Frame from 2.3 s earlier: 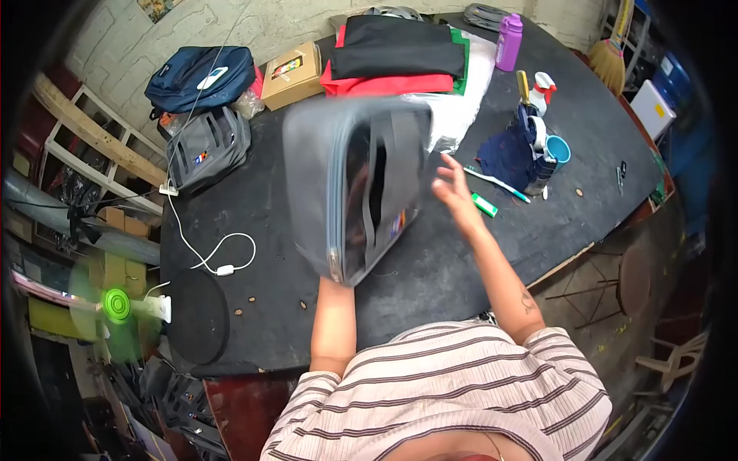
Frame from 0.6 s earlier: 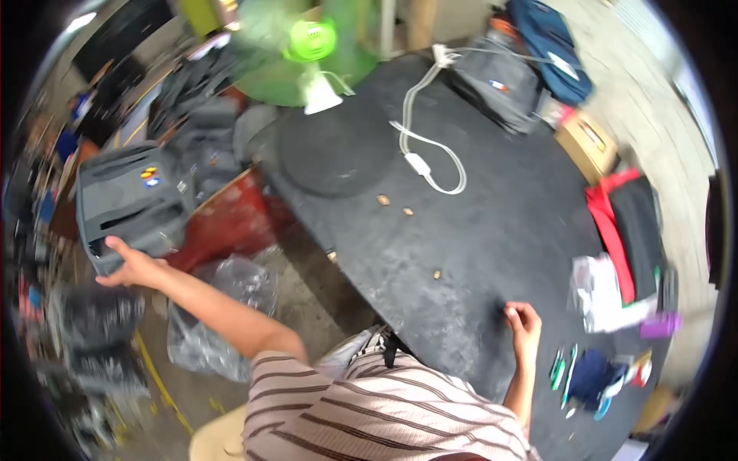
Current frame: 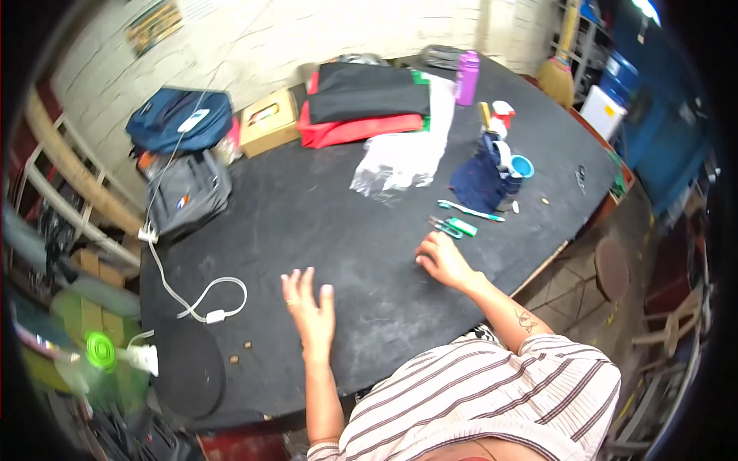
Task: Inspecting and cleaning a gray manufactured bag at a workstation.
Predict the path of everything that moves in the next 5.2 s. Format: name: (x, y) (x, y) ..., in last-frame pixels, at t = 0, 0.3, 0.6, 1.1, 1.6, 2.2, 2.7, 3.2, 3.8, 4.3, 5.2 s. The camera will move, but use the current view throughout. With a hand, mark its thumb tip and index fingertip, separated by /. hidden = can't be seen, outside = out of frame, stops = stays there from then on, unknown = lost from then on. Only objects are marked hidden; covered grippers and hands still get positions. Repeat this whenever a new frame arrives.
inside-out gray bag with black pocket: hidden hidden hidden hidden hidden hidden hidden (700, 289) (700, 289) (700, 289) (697, 248)
left hand: (326, 290)/(309, 270) (369, 288)/(353, 264) (356, 292)/(343, 272) (353, 298)/(358, 299) (367, 302)/(365, 296) (550, 244)/(553, 226) (551, 238)/(552, 215) (625, 233)/(625, 229) (663, 286)/(661, 282) (680, 254)/(680, 250) (698, 234)/(695, 240)
right hand: (420, 261)/(420, 255) (498, 248)/(518, 231) (488, 256)/(508, 240) (485, 262)/(505, 244) (486, 260)/(505, 241) (581, 259)/(579, 261) (624, 276)/(621, 276) (587, 411)/(587, 413) (668, 325)/(666, 326) (705, 275)/(704, 276) (702, 258)/(700, 261)

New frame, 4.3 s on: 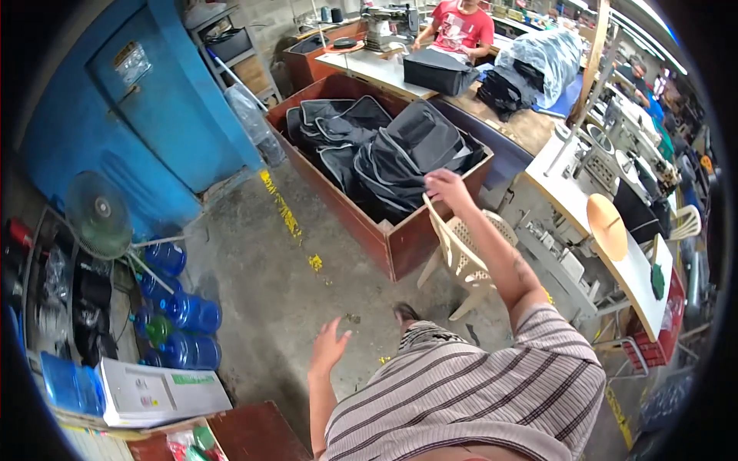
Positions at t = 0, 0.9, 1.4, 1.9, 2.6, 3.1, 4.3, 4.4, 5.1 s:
inside-out gray bag with black pocket: (424, 136) (337, 152) (301, 182) (305, 162) (286, 282) (324, 451) hidden hidden hidden
inside-out gray bag with black pocket: hidden (424, 116) (442, 146) (330, 95) (214, 256) outside hidden hidden hidden
left hand: (348, 334)/(336, 317) (305, 167)/(316, 169) (264, 219)/(270, 217) (263, 202)/(267, 193) (257, 326)/(255, 326) outside unknown
right hand: (427, 178)/(426, 179) (370, 150)/(371, 151) (449, 174)/(450, 162) (370, 125)/(370, 125) (285, 266)/(285, 274) (298, 426)/(306, 433) unknown

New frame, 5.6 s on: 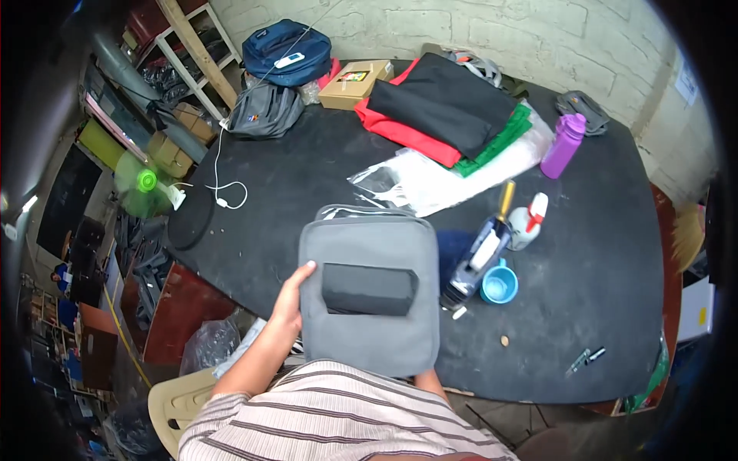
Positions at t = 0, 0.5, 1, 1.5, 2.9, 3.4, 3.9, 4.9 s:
inside-out gray bag with black pocket: (369, 294) (392, 300) (294, 197) (307, 192) (326, 192) (326, 198) (323, 204) (299, 201)
inside-out gray bag with black pocket: (367, 212) (388, 209) (344, 183) (296, 157) stops
teal and white toothbrush: (410, 286) (410, 286) (410, 286) (410, 286) (285, 200) (283, 204) (278, 211) (356, 281)
left hand: (310, 264)/(325, 266) (315, 250)/(331, 257) (223, 174)/(247, 169) (275, 177)/(292, 178) (286, 177)/(300, 186) (288, 180)/(300, 192) (287, 180)/(298, 192) (322, 211)/(333, 196)
right hand: (406, 342)/(405, 327) (423, 356)/(422, 343) (366, 233)/(375, 221) (380, 245)/(387, 239) (289, 231)/(290, 207) (289, 232)/(291, 213) (290, 235)/(291, 216) (402, 273)/(409, 263)

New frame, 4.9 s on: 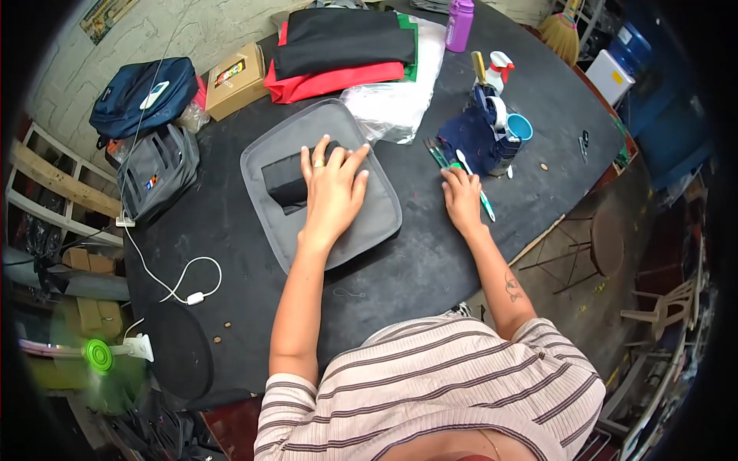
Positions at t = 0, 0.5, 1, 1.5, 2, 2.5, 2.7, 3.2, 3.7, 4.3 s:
inside-out gray bag with black pocket: (321, 187) (309, 202) stops
small green thread snips: (436, 153) (433, 160) (399, 199) (401, 170) (386, 172) (385, 175) (379, 179) (374, 178) (393, 174) (375, 180)
left hand: (360, 171)/(362, 146) (351, 177)/(353, 172) (355, 172)/(351, 172) (355, 178)/(354, 177) (360, 177)/(356, 177) (358, 178)/(354, 179) (358, 179)/(354, 175) (344, 188)/(343, 171) (359, 181)/(355, 174) (354, 181)/(351, 173)
right hand: (444, 185)/(443, 171) (434, 153)/(428, 155) (376, 212)/(373, 192) (383, 184)/(382, 167) (391, 179)/(392, 167) (391, 181)/(395, 172) (387, 183)/(388, 174) (382, 187)/(381, 175) (372, 195)/(371, 186) (382, 183)/(385, 177)

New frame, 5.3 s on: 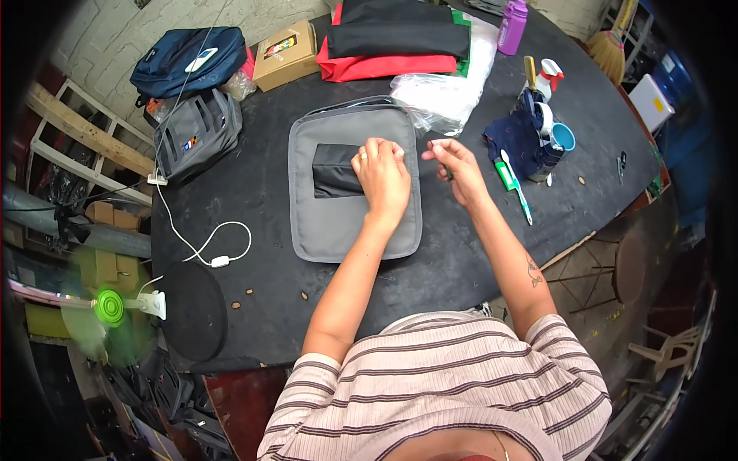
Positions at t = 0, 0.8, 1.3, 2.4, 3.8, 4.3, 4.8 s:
small green thread snips: (442, 161) (441, 145) (425, 149) (441, 155) (426, 152) (459, 140) (445, 186)
left hand: (399, 153)/(397, 152) (408, 149)/(407, 141) (406, 149)/(403, 147) (408, 148)/(402, 139) (403, 151)/(402, 144) (452, 231)/(450, 227) (412, 202)/(409, 192)
right hand: (433, 149)/(430, 146) (444, 156)/(449, 144) (433, 158)/(435, 149) (415, 173)/(425, 151) (434, 158)/(436, 150) (447, 145)/(454, 141) (430, 199)/(426, 191)

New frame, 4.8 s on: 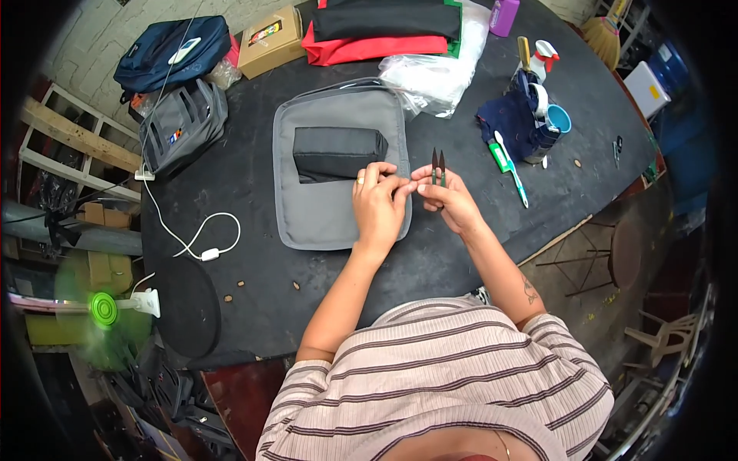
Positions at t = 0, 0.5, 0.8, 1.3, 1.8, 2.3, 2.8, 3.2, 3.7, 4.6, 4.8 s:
inside-out gray bag with black pocket: (341, 168) (343, 171) (341, 171) (391, 93) (399, 107) (400, 110) (397, 111) (397, 113) (398, 112) (408, 117) (401, 119)
small green thread snips: (438, 169) (423, 188) (429, 179) (474, 93) (456, 86) (431, 92) (388, 111) (390, 115) (386, 117) (442, 111) (439, 95)
left hand: (404, 187)/(400, 177) (394, 191)/(399, 176) (406, 194)/(394, 186) (394, 168)/(374, 185) (347, 90)/(350, 83) (356, 109)/(354, 111) (348, 106)/(350, 116) (350, 111)/(350, 117) (357, 110)/(358, 114) (380, 52)/(369, 42) (375, 64)/(369, 65)
right hand: (423, 183)/(418, 176) (428, 199)/(433, 181) (431, 186)/(436, 174) (432, 117)/(443, 94) (418, 108)/(430, 75) (415, 108)/(433, 77) (395, 122)/(400, 105) (397, 124)/(403, 105) (398, 127)/(401, 109) (416, 134)/(445, 85) (411, 119)/(443, 70)

